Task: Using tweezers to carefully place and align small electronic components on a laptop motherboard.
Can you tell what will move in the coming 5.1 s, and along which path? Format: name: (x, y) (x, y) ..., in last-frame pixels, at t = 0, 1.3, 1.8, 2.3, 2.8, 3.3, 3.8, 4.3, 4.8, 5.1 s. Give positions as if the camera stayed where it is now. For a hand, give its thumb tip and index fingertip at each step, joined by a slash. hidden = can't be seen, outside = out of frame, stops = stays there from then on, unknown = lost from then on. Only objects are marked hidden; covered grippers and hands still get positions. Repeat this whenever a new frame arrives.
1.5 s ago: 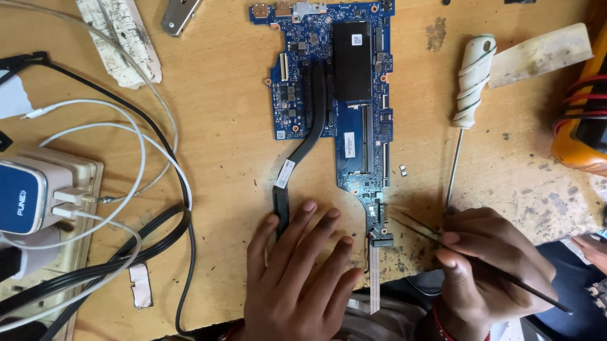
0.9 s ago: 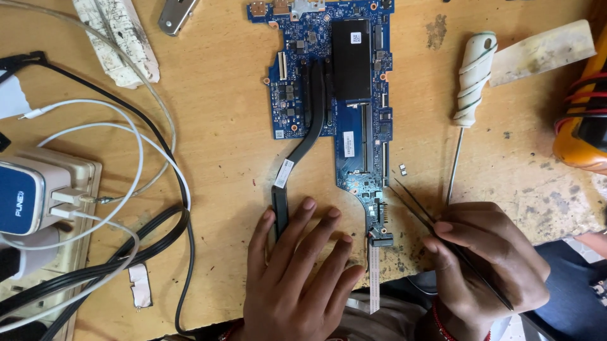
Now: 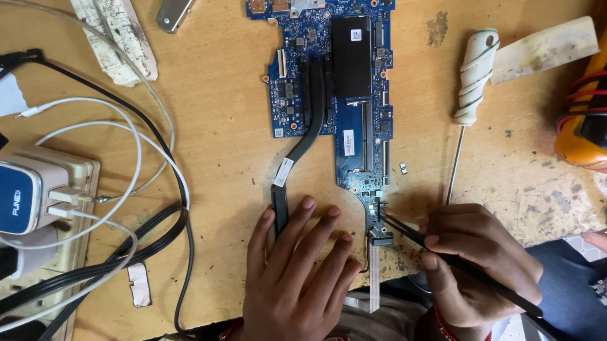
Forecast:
black tweezers: (462, 264) (455, 264) (448, 261) (447, 260) (451, 261) (466, 270) stops

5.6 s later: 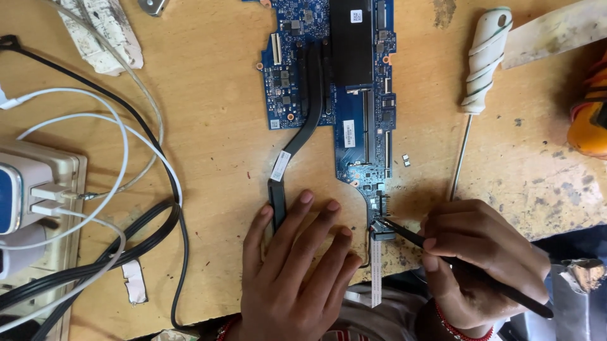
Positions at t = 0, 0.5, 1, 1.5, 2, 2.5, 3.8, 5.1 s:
black tweezers: (466, 267) (466, 266) (467, 265) (466, 266) (462, 267) (468, 268) (472, 267) (484, 257)
right hand: (427, 250)/(426, 247) (428, 249)/(427, 244) (427, 249)/(425, 245) (425, 248)/(424, 245) (425, 250)/(424, 244) (427, 249)/(425, 245) (435, 251)/(431, 245) (445, 237)/(442, 236)

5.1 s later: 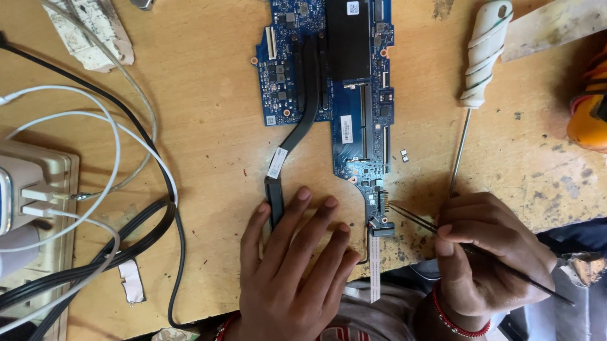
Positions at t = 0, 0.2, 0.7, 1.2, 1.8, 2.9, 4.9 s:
black tweezers: (482, 254) (481, 252) (484, 250) (488, 249) (466, 232) (464, 234) hidden
right hand: (443, 234)/(440, 233) (444, 232)/(442, 233) (448, 233)/(452, 230) (455, 238)/(462, 229) (437, 212)/(445, 213) (440, 216)/(441, 215) unknown

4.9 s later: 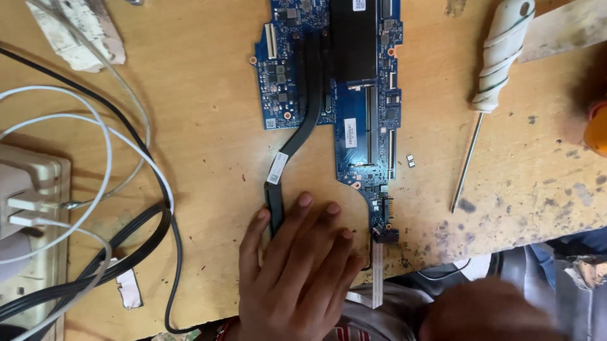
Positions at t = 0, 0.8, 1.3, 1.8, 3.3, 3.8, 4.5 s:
black tweezers: hidden hidden (529, 259) (475, 248) (487, 242) (504, 250) (485, 241)
tiny square chip: (412, 164) (412, 164) (412, 164) (412, 164) (395, 177) (409, 189) (408, 171)
left hand: (357, 252)/(349, 246) (365, 255)/(351, 244) (362, 265)/(347, 248) (354, 264)/(345, 246) stops

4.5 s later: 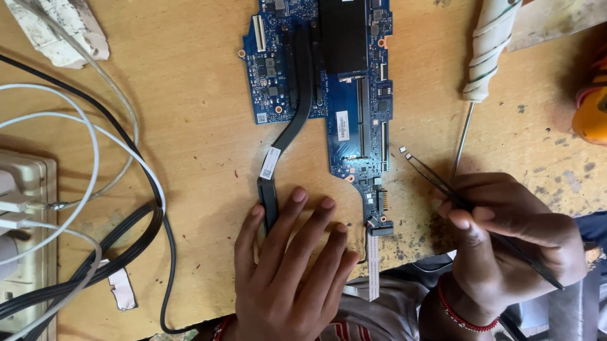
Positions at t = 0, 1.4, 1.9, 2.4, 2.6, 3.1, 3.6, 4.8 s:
black tweezers: (485, 223) (502, 237) (504, 220) (498, 226) (497, 224) (500, 223) (499, 218) (586, 213)
tiny square chip: (408, 156) (392, 178) (392, 178) (392, 178) (390, 180) (389, 191) (389, 194) hidden
right hand: (456, 214)/(488, 225) (472, 222)/(484, 224) (477, 215)/(493, 212) (462, 221)/(473, 218) (459, 217)/(475, 213) (473, 222)/(487, 213) (464, 215)/(474, 209) (605, 208)/outside

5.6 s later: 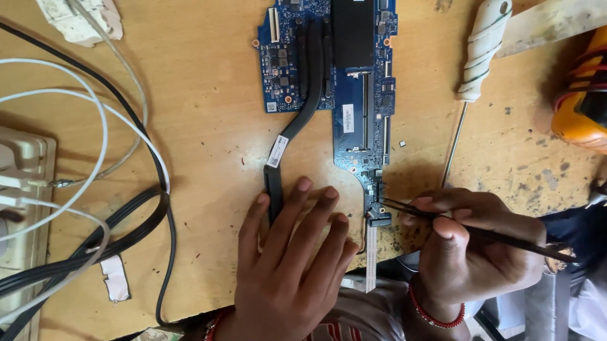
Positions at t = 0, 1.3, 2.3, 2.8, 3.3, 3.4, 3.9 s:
black tweezers: (479, 231) (479, 226) (511, 172) (500, 188) (495, 191) (498, 192) (499, 182)
right hand: (447, 220)/(467, 222) (443, 215)/(464, 214) (465, 162)/(492, 163) (465, 175)/(485, 181) (471, 177)/(469, 201) (474, 174)/(476, 202) (477, 172)/(486, 198)

